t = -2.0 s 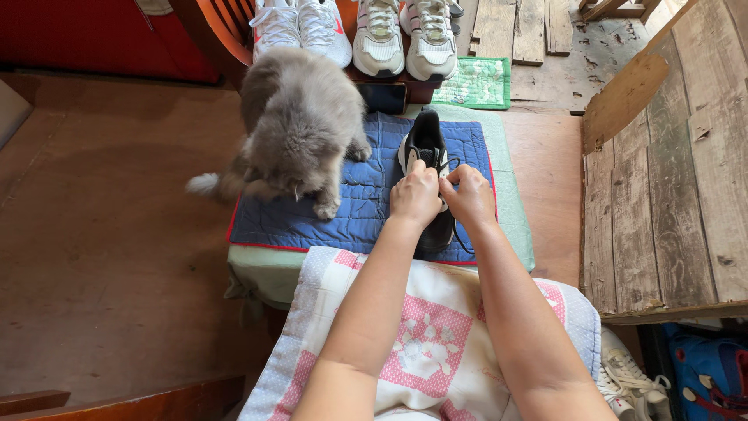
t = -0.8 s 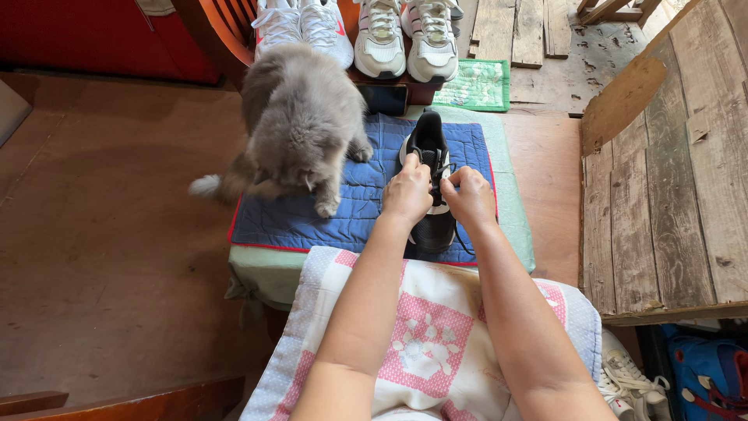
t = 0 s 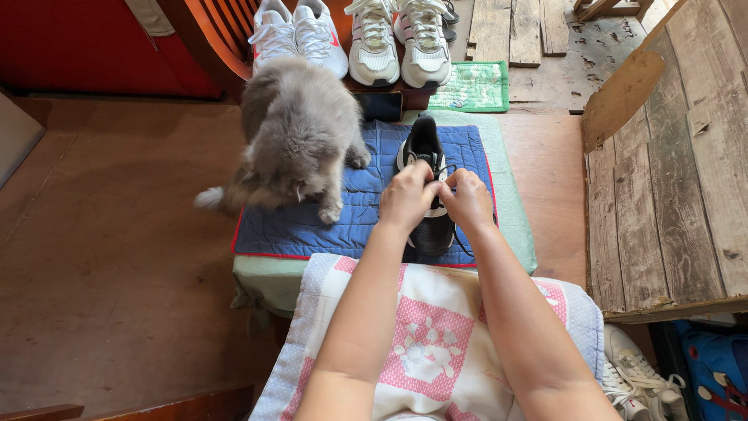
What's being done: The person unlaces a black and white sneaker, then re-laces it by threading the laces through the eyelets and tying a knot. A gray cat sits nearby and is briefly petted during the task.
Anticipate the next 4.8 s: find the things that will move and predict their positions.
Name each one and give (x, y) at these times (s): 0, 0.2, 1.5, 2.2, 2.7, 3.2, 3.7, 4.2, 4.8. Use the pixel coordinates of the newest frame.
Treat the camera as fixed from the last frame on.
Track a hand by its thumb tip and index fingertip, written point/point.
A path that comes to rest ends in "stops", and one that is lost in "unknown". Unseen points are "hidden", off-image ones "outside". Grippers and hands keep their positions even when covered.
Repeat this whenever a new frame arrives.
left hand: (437, 179)/(427, 178) (435, 191)/(433, 188) (440, 181)/(437, 194) (435, 189)/(435, 184) (437, 189)/(436, 182) (437, 192)/(439, 185) stops
right hand: (438, 185)/(450, 186) (439, 183)/(449, 187) (438, 183)/(448, 189) (445, 183)/(454, 189) (449, 189)/(450, 186) (454, 190)/(454, 190) (457, 192)/(454, 191) (453, 190)/(453, 190) (450, 189)/(452, 189)

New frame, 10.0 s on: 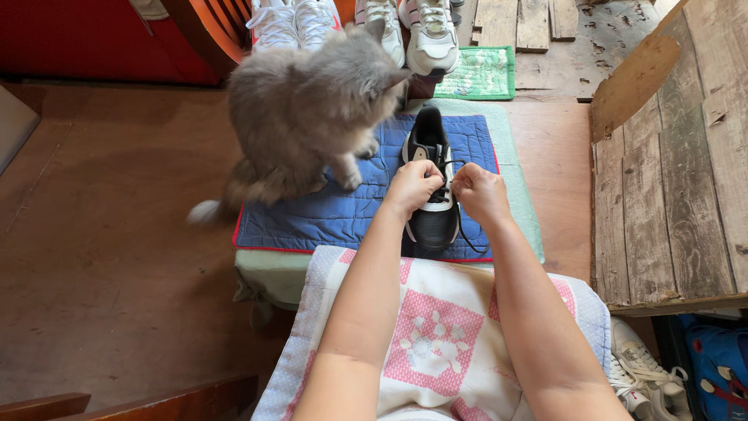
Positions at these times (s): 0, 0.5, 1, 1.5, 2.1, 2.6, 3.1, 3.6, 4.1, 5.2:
black shoelace: (448, 179) (460, 180) (449, 177) (441, 176) (451, 179) (464, 181) (440, 185) (353, 209) stops
fluffy gray cat: (302, 117) (302, 117) (302, 117) (302, 117) (302, 117) (302, 117) (302, 117) (302, 117) (227, 145) (204, 119)
left hand: (440, 181)/(440, 182) (438, 181)/(441, 175) (432, 166)/(434, 165) (419, 164)/(427, 165) (403, 143)/(410, 142) (438, 172)/(423, 165) (423, 182)/(402, 174) (343, 173)/(337, 167) (314, 173)/(317, 169) (263, 137)/(228, 121)
right hand: (458, 181)/(457, 179) (482, 168)/(480, 169) (466, 177)/(468, 179) (457, 178)/(458, 179) (464, 176)/(470, 180) (481, 167)/(475, 153) (458, 176)/(450, 152) (406, 144)/(408, 124) (356, 129)/(351, 121) (283, 100)/(273, 94)

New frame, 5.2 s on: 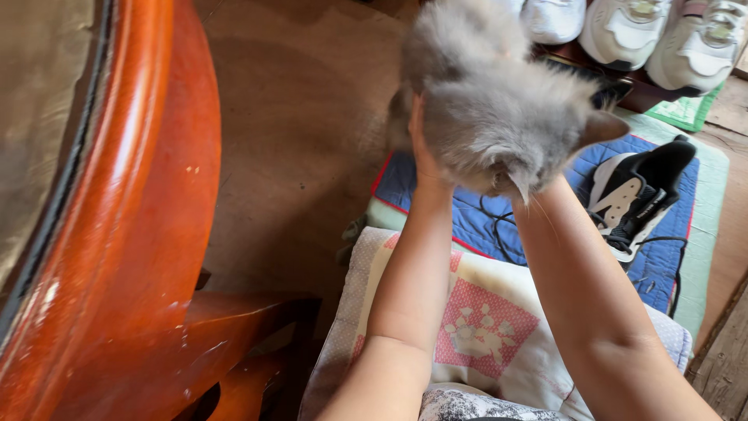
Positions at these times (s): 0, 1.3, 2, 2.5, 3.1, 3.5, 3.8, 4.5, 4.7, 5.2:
black and white sneaker: (625, 205) (625, 205) (625, 205) (606, 202) (578, 170) (582, 170) (573, 163) (574, 165) (574, 165) (584, 165)
black shoelace: (503, 228) (503, 228) (503, 228) (503, 228) (503, 228) (602, 188) (587, 183) (587, 184) (592, 186) (595, 179)
fluffy gray cat: (485, 99) (350, 113) (359, 183) stops
left hand: (474, 117)/(440, 79) (366, 142)/(350, 136) (548, 117)/(548, 103) (621, 181)/(636, 149) (575, 162)/(562, 156) (573, 169)/(575, 166) (571, 183)/(573, 180) (577, 172)/(566, 170) (582, 179)/(572, 175) (584, 167)/(576, 175)
right hand: (519, 77)/(498, 60) (351, 157)/(340, 142) (552, 158)/(558, 127) (625, 196)/(676, 167) (609, 186)/(617, 175) (629, 199)/(630, 183) (581, 199)/(586, 176) (599, 194)/(600, 189) (599, 192)/(601, 187) (596, 185)/(601, 172)

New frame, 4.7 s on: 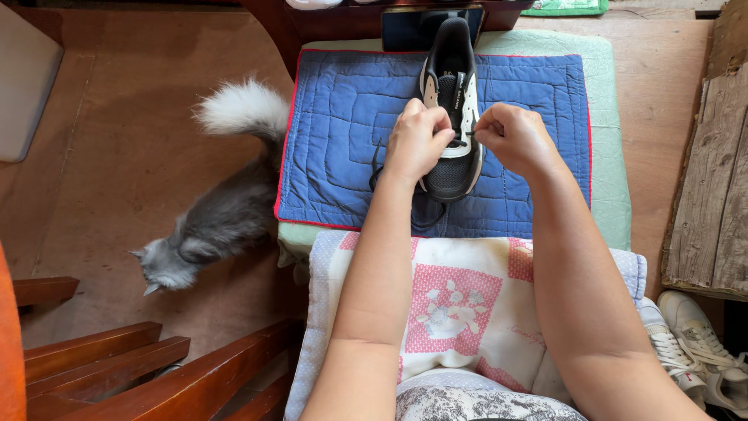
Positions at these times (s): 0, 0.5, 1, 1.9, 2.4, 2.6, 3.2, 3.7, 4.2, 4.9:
black and white sneaker: (450, 115) (460, 111) (459, 112) (470, 111) (467, 111) (469, 117) (468, 111) (467, 112) stops
black shoelace: (459, 137) (457, 130) (484, 138) (491, 134) (493, 122) (478, 135) (465, 120) (474, 130) (463, 127) (451, 128)
left hand: (453, 131)/(444, 130) (451, 117)/(449, 128) (489, 132)/(463, 124) (491, 114)/(478, 108) (477, 132)/(477, 129) (473, 116)/(471, 118) (448, 96)/(452, 94) (476, 134)/(472, 130) (464, 109)/(458, 109) (453, 97)/(446, 99)
right hand: (478, 136)/(479, 129) (469, 131)/(466, 117) (501, 114)/(493, 94) (503, 131)/(492, 104) (525, 98)/(532, 95) (510, 114)/(498, 105) (504, 117)/(478, 111) (506, 123)/(476, 114) (501, 129)/(475, 113) (502, 138)/(472, 114)

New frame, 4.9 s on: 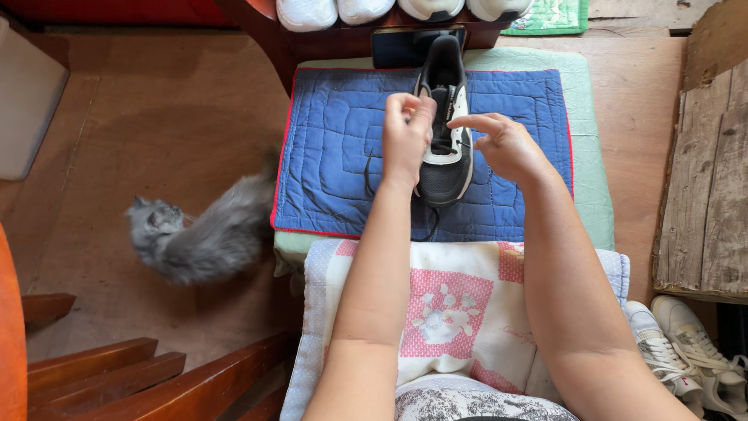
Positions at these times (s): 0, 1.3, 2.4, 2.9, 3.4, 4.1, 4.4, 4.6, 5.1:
black shoelace: (439, 141) (454, 141) (457, 142) (448, 141) (400, 165) (454, 140) (443, 140) (449, 140) (442, 142)
left hand: (435, 109)/(429, 112) (448, 141)/(447, 141) (441, 140)/(454, 135) (434, 133)/(440, 130) (369, 112)/(361, 118) (425, 135)/(438, 131) stops
right hand: (482, 146)/(453, 125) (466, 132)/(475, 136) (465, 135)/(473, 136) (456, 133)/(475, 118) (463, 137)/(457, 121) (479, 134)/(478, 133) (441, 147)/(447, 133) (466, 130)/(469, 125) (453, 141)/(454, 134)

